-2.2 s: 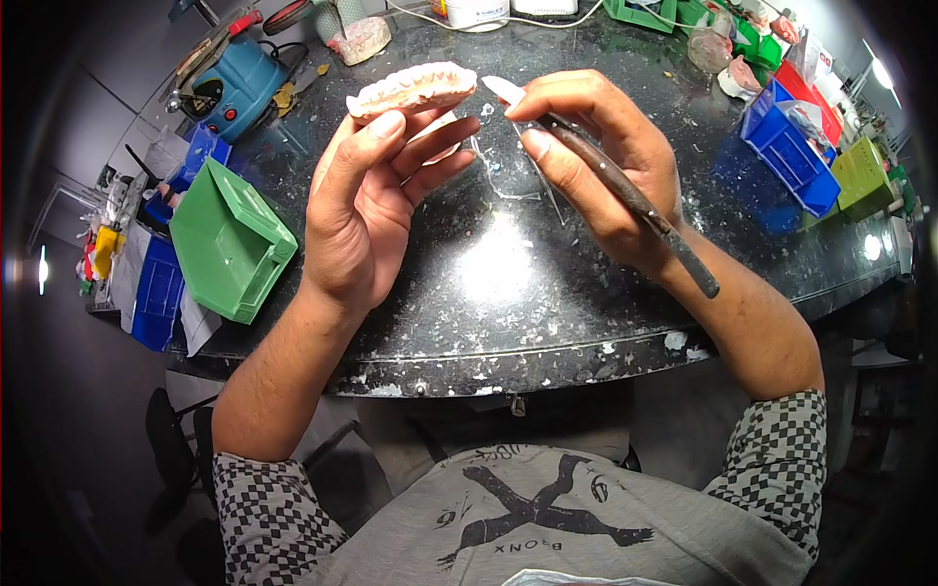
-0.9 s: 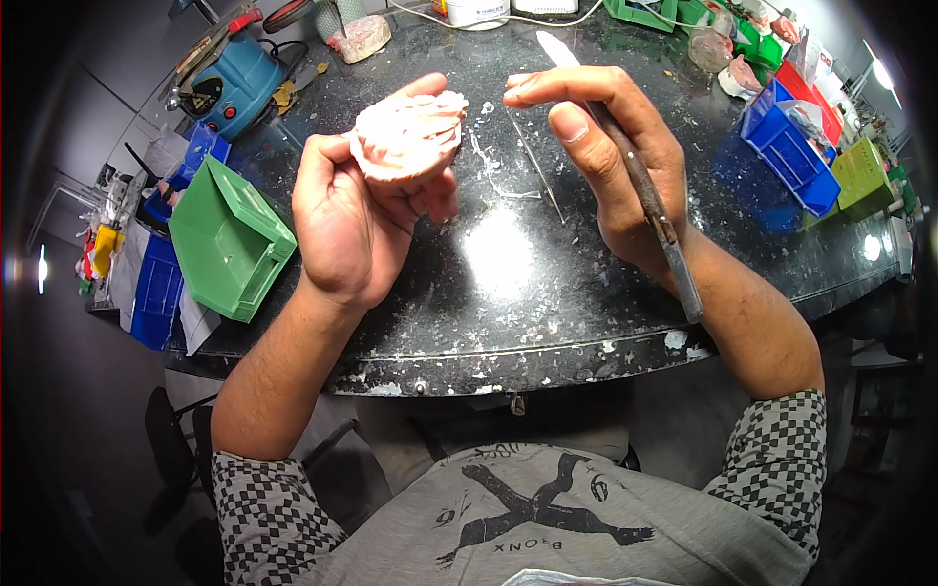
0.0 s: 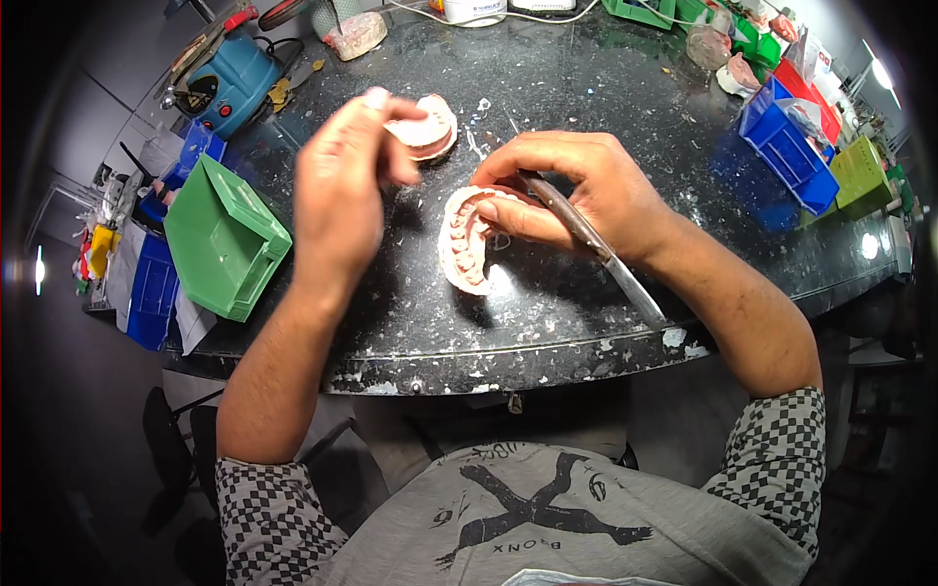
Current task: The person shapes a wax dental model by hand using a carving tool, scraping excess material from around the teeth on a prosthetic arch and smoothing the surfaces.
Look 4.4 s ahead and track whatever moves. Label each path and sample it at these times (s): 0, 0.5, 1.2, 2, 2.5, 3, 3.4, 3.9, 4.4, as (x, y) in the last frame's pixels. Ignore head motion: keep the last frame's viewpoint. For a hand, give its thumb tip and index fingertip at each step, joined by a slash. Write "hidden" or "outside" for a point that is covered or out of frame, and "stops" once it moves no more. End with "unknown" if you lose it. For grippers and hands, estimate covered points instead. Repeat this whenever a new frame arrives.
pink horseshoe-shaped lower dental model: (469, 220) (473, 269) (483, 266) stops
pink upper dental model with palate: (425, 129) (416, 125) (459, 137) (423, 168) (431, 172) (421, 149) (418, 161) (446, 190) (445, 190)
wax carving knife with brown handle: (580, 230) (556, 265) (606, 188) (592, 193) (591, 179) (582, 194) (583, 196) (579, 223) (576, 220)
left hand: (386, 97)/(418, 98) (424, 149)/(414, 126) (388, 137)/(445, 82) (462, 239)/(452, 113) (455, 251)/(465, 119) (331, 95)/(484, 117) (318, 93)/(493, 126) (348, 111)/(511, 136) (356, 113)/(504, 141)
right hand: (493, 219)/(492, 185) (489, 270)/(495, 237) (501, 187)/(510, 132) (523, 173)/(521, 128) (521, 178)/(519, 123) (518, 199)/(515, 134) (519, 191)/(513, 139) (507, 218)/(494, 166) (508, 219)/(489, 169)

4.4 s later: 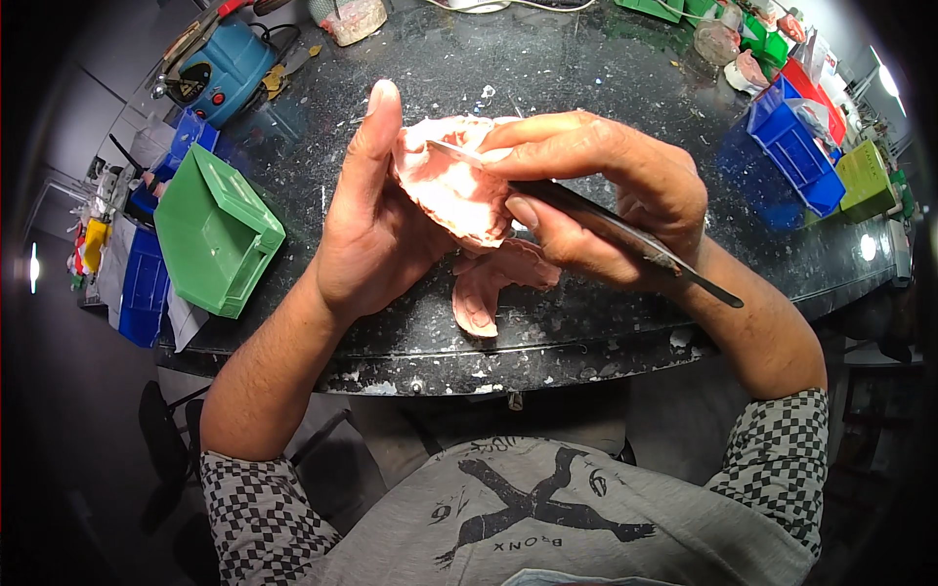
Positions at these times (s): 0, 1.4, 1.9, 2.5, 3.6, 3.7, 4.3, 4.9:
pink upper dental model with palate: (451, 180) (452, 181) (459, 193) (462, 198) (461, 206) (459, 206) (460, 200) (447, 210)
left hand: (357, 98)/(515, 131) (389, 98)/(514, 137) (395, 97)/(524, 156) (406, 107)/(520, 169) (405, 128)/(512, 150) (404, 127)/(511, 149) (407, 131)/(506, 143) (407, 129)/(511, 149)
right hand: (519, 213)/(502, 159) (509, 207)/(499, 161) (526, 196)/(497, 166) (531, 194)/(499, 173) (511, 237)/(497, 179) (511, 236)/(496, 179) (513, 236)/(494, 179) (513, 237)/(483, 187)

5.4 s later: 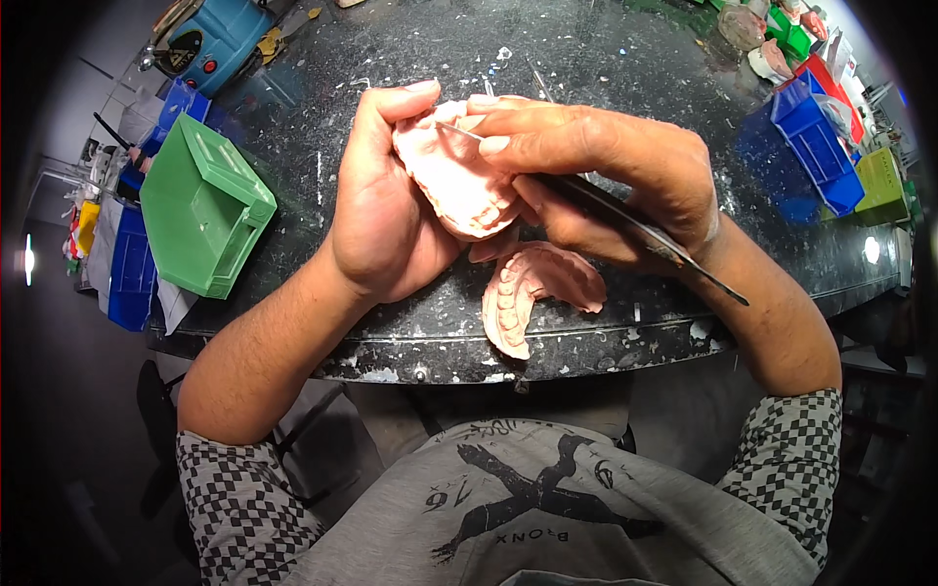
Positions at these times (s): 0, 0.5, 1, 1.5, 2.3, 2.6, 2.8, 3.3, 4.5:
right hand: (520, 188)/(502, 148) (529, 178)/(498, 149) (533, 170)/(502, 146) (523, 193)/(507, 133) (530, 179)/(509, 146) (530, 192)/(506, 138) (528, 196)/(502, 141) (526, 189)/(505, 143) (529, 188)/(508, 147)

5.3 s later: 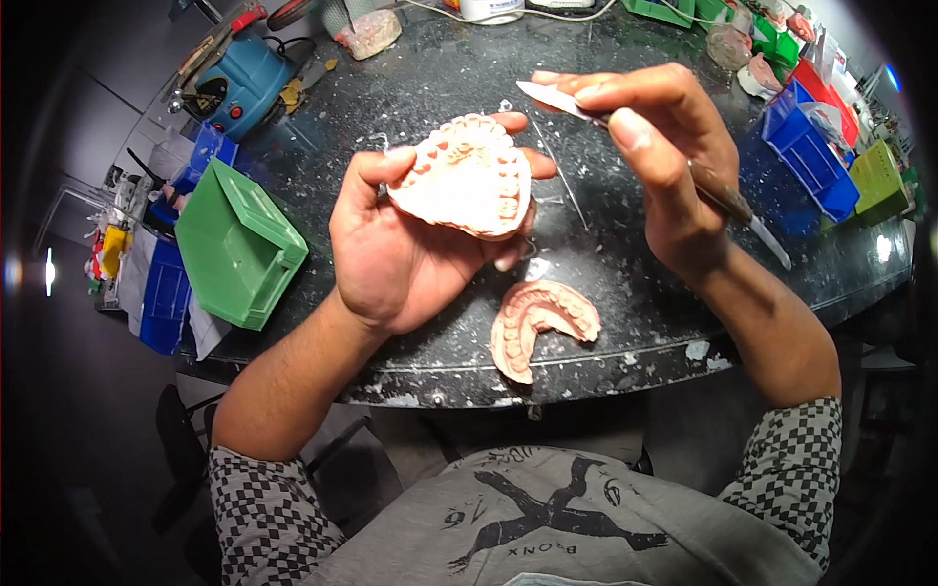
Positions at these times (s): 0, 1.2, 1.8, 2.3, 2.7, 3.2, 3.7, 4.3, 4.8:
pink upper dental model with palate: (465, 180) (446, 196) (461, 238) (460, 240) (462, 240) (463, 241) (461, 245) (468, 185) (469, 198)
wax carving knife with brown handle: (679, 163) (603, 264) (607, 200) (638, 206) (636, 206) (635, 205) (634, 210) (647, 182) (624, 222)
left hand: (397, 141)/(521, 120) (377, 133)/(496, 123) (407, 131)/(530, 214) (415, 132)/(529, 201) (423, 134)/(530, 214) (434, 139)/(524, 223) (432, 146)/(522, 231) (403, 152)/(516, 131) (403, 126)/(515, 142)
right hand: (628, 130)/(588, 102) (536, 257)/(515, 224) (540, 221)/(527, 177) (555, 219)/(528, 187) (552, 222)/(525, 190) (554, 219)/(525, 198) (533, 231)/(520, 199) (565, 179)/(555, 133) (536, 216)/(534, 187)

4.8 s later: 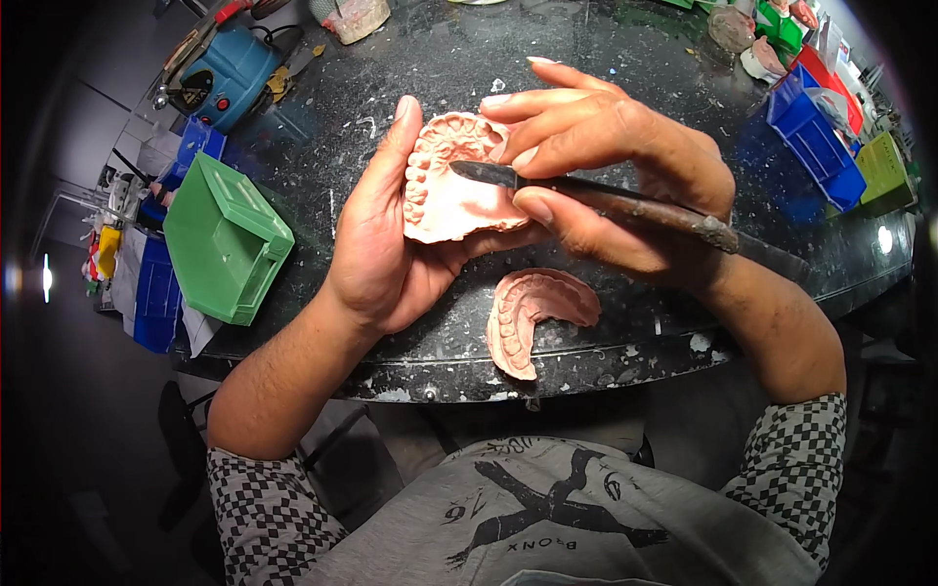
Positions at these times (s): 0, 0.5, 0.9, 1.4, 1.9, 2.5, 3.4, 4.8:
pink upper dental model with palate: (463, 182) (465, 191) (466, 195) (471, 194) (476, 203) (469, 204) (471, 202) (475, 188)
wax carving knife with brown handle: (630, 207) (621, 220) (619, 219) (632, 199) (635, 208) (644, 184) (641, 210) (658, 206)
left hand: (393, 107)/(512, 122) (400, 112)/(514, 128) (401, 117)/(515, 126) (404, 119)/(517, 116) (403, 125)/(519, 117) (385, 131)/(497, 114) (390, 129)/(505, 115) (397, 123)/(509, 109)
right hand: (535, 200)/(532, 169) (525, 215)/(522, 175) (525, 220)/(522, 184) (540, 190)/(532, 164) (538, 195)/(536, 167) (540, 195)/(534, 168) (526, 206)/(531, 175) (548, 183)/(555, 151)

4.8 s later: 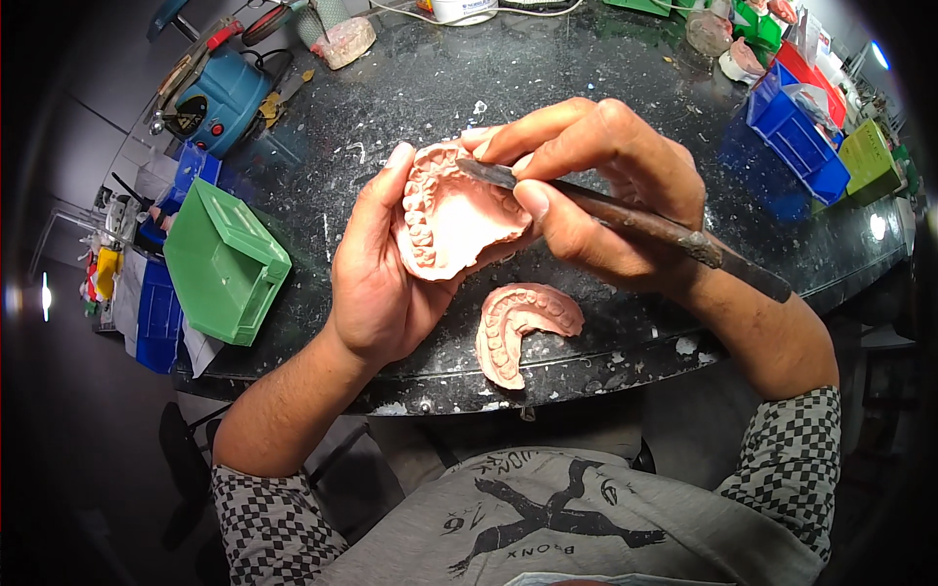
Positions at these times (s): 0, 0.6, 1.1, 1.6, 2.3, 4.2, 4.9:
pink upper dental model with palate: (457, 211) (457, 212) (435, 200) (426, 196) (409, 192) (411, 179) (403, 175)
wax carving knife with brown handle: (629, 220) (621, 221) (636, 200) (629, 199) (628, 186) (596, 196) (597, 201)
left hand: (382, 152)/(487, 134) (378, 154)/(481, 136) (354, 146)/(465, 123) (342, 144)/(453, 123) (337, 153)/(434, 122) (338, 139)/(448, 149) (321, 143)/(438, 151)
right hand: (523, 204)/(527, 174) (520, 198)/(522, 172) (536, 186)/(535, 155) (532, 180)/(527, 148) (532, 178)/(512, 141) (496, 214)/(487, 195) (498, 209)/(480, 186)

